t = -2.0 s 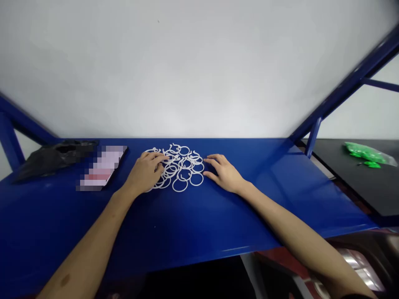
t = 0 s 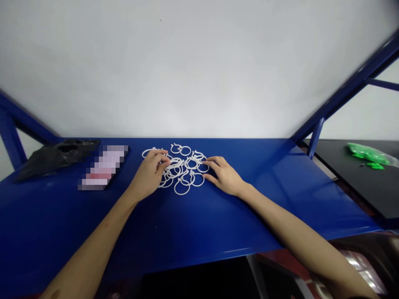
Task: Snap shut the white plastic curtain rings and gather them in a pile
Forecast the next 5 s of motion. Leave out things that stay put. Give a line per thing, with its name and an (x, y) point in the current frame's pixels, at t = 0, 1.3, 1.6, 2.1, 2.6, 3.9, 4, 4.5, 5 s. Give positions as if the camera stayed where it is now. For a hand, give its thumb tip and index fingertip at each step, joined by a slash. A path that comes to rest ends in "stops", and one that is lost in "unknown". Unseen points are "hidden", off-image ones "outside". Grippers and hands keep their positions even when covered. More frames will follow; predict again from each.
white plastic curtain ring: hidden (199, 177) (202, 177) (203, 168) (202, 177) (239, 159) stops
left hand: (170, 160)/(169, 164) (192, 172)/(191, 172) (208, 174)/(204, 175) (198, 168)/(196, 168) (196, 173)/(197, 179) (197, 173)/(196, 173) (195, 169)/(195, 169) (189, 165)/(188, 162) (196, 165)/(197, 167)
right hand: (203, 176)/(201, 164) (203, 175)/(199, 166) (210, 171)/(206, 170) (209, 171)/(205, 169) (208, 180)/(201, 180) (208, 171)/(207, 172) (207, 173)/(206, 174) (206, 177)/(201, 176) (204, 182)/(198, 182)

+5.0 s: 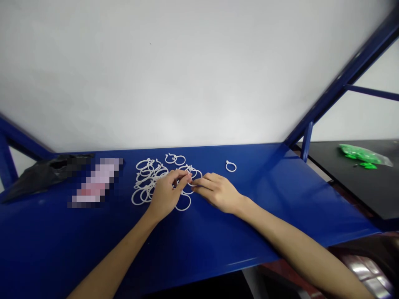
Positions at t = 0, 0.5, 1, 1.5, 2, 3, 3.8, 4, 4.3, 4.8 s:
white plastic curtain ring: (190, 184) (196, 184) (206, 176) (225, 167) stops
white plastic curtain ring: hidden hidden hidden (196, 182) (198, 178) (226, 162) (231, 165) stops
white plastic curtain ring: hidden hidden hidden hidden hidden hidden (197, 179) (197, 179) (197, 185) (207, 176)
left hand: (189, 175)/(190, 176) (193, 181)/(195, 182) (196, 185)/(197, 181) (196, 188)/(197, 191) (193, 183)/(195, 179) (189, 182)/(191, 175) (197, 189)/(198, 188) (190, 179)/(190, 176) (192, 181)/(193, 183) (196, 185)/(195, 179)
right hand: (197, 192)/(192, 192) (200, 184)/(195, 182) (209, 174)/(204, 172) (224, 159)/(224, 156) (202, 181)/(200, 177) (225, 163)/(218, 159) (199, 182)/(198, 179) (202, 179)/(201, 176) (200, 186)/(198, 185) (209, 172)/(206, 170)

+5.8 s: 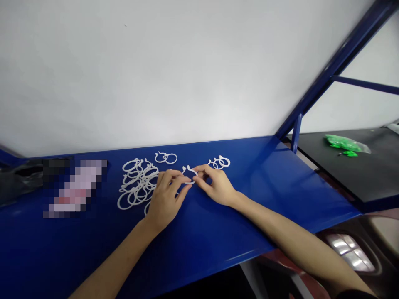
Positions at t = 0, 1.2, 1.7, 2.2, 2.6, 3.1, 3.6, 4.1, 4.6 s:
white plastic curtain ring: (189, 174) (192, 184) (218, 156) (213, 159) stops
white plastic curtain ring: (171, 159) (171, 159) (171, 159) (171, 159) (193, 167) (192, 179) (193, 181) (224, 158) (221, 157)
white plastic curtain ring: (161, 158) (161, 158) (161, 158) (161, 158) (161, 158) (161, 158) (161, 158) (167, 163) (168, 165)
left hand: (188, 183)/(189, 180) (187, 182)/(188, 185) (177, 175)/(177, 170) (174, 164)/(171, 162) (188, 173)/(190, 175) (187, 174)/(187, 176) (188, 175)/(190, 176) (168, 168)/(171, 166) (172, 170)/(171, 171)
right hand: (194, 178)/(192, 172) (194, 183)/(190, 183) (222, 153)/(220, 154) (218, 154)/(217, 155) (201, 166)/(200, 161) (194, 178)/(193, 179) (197, 179)/(191, 181) (225, 153)/(224, 154) (226, 147)/(226, 147)

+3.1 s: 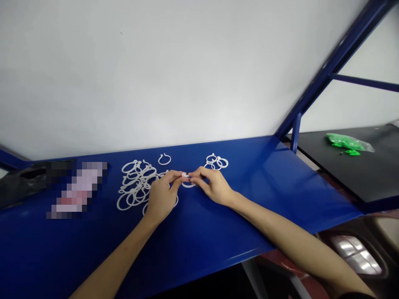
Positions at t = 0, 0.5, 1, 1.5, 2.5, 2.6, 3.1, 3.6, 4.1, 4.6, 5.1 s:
white plastic curtain ring: (188, 180) (189, 182) (221, 159) (218, 158) (218, 158) (218, 158) hidden hidden hidden hidden hidden
white plastic curtain ring: (165, 159) (165, 159) (166, 165) (167, 167) (187, 183) (186, 185) (209, 161) (203, 164) (203, 164) (203, 164) hidden
white plastic curtain ring: hidden hidden hidden hidden hidden hidden hidden (161, 173) (186, 178) (188, 183) (212, 160)
left hand: (184, 175)/(185, 177) (185, 176)/(187, 177) (167, 170)/(170, 167) (171, 171)/(169, 172) (182, 175)/(178, 164) (181, 176)/(179, 166) (170, 176)/(172, 173) (168, 173)/(168, 174) (181, 175)/(180, 173) (184, 179)/(185, 183) (167, 189)/(175, 182)
right hand: (191, 179)/(190, 180) (194, 180)/(189, 182) (223, 154)/(222, 154) (225, 148)/(224, 148) (191, 181)/(187, 183) (191, 183)/(186, 186) (210, 158)/(207, 155) (203, 162)/(200, 158) (188, 183)/(188, 178) (193, 184)/(189, 184) (212, 157)/(210, 156)

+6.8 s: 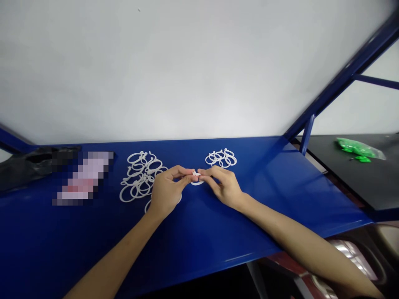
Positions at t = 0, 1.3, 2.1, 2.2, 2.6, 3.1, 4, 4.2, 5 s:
white plastic curtain ring: (197, 179) (218, 170) (220, 165) (220, 165) hidden hidden hidden hidden hidden
white plastic curtain ring: hidden (186, 183) (193, 179) (193, 180) (202, 182) (194, 178) (200, 177) (200, 180) (226, 158)
white plastic curtain ring: hidden hidden (191, 189) (192, 189) (208, 197) (193, 190) (192, 177) (192, 186) (184, 172)
left hand: (196, 173)/(192, 175) (187, 175)/(187, 177) (192, 173)/(194, 166) (191, 174)/(194, 166) (204, 181)/(202, 169) (191, 172)/(192, 167) (197, 182)/(194, 170) (198, 179)/(195, 176) (184, 166)/(183, 166)
right hand: (203, 178)/(198, 178) (214, 161)/(211, 158) (201, 180)/(195, 179) (201, 181)/(196, 182) (204, 179)/(197, 181) (202, 181)/(196, 180) (206, 177)/(199, 177) (206, 177)/(198, 179) (225, 157)/(223, 158)

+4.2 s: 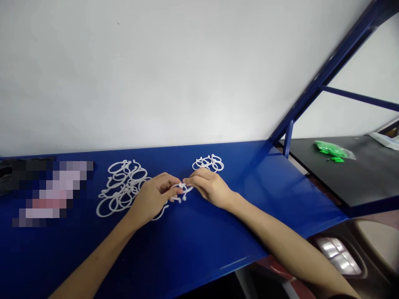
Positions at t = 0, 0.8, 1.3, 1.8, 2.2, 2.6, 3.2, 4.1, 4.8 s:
white plastic curtain ring: (185, 188) (213, 163) hidden hidden hidden hidden hidden hidden hidden
white plastic curtain ring: (178, 194) (170, 179) (173, 181) (178, 180) (181, 183) (175, 180) (175, 180) (191, 189) (193, 193)
left hand: (183, 186)/(181, 183) (169, 173)/(169, 173) (169, 174)/(164, 182) (171, 179)/(166, 188) (177, 180)/(173, 184) (173, 174)/(175, 172) (173, 175)/(175, 174) (191, 189)/(189, 188) (191, 191)/(193, 189)
right hand: (191, 184)/(183, 186) (212, 162)/(211, 163) (204, 165)/(202, 165) (186, 181)/(186, 186) (185, 180)/(186, 182) (207, 171)/(205, 166) (214, 178)/(211, 179) (197, 189)/(197, 185) (198, 194)/(195, 195)

